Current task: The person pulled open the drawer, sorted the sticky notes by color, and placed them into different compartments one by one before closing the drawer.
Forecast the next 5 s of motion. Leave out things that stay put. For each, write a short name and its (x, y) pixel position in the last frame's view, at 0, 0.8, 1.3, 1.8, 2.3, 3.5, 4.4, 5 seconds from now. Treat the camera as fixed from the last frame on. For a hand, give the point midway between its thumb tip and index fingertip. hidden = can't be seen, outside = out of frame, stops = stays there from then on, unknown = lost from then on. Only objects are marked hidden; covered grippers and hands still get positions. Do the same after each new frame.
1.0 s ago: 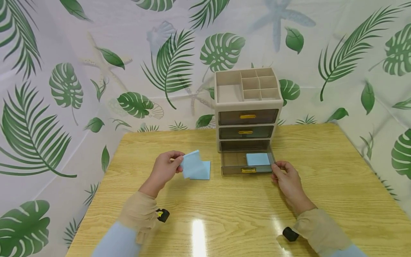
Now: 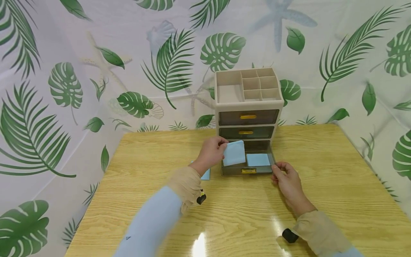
left hand: (232, 142) (236, 151) (235, 151) (232, 151) (232, 152) (206, 157) (206, 167) (206, 170)

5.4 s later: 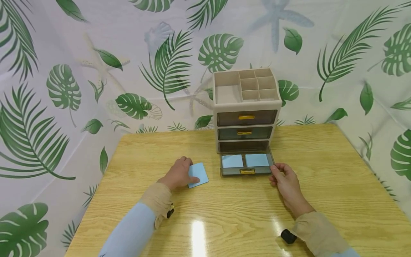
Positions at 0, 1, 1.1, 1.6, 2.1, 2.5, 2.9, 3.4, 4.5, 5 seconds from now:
blue sticky note pad: (198, 175) (197, 170) (199, 168) (208, 163) (220, 164) (226, 161) (230, 160) (234, 156) (236, 159) (238, 160)
left hand: (203, 169) (201, 159) (202, 157) (210, 153) (221, 154) (228, 154) (233, 152) (238, 145) (237, 152) (237, 153)

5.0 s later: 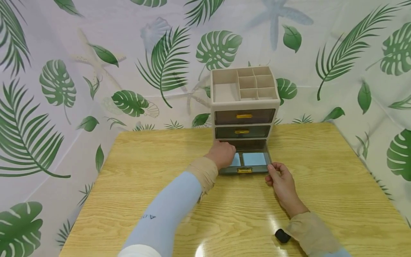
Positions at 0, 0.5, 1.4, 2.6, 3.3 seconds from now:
blue sticky note pad: (235, 160) (225, 154) (225, 154) (225, 154) hidden
translucent gray drawer with yellow handle: (244, 163) (244, 163) (244, 162) (241, 148) hidden
left hand: (235, 152) (232, 152) (224, 168) (222, 153) unknown
right hand: (270, 162) (270, 163) (269, 166) (265, 150) unknown

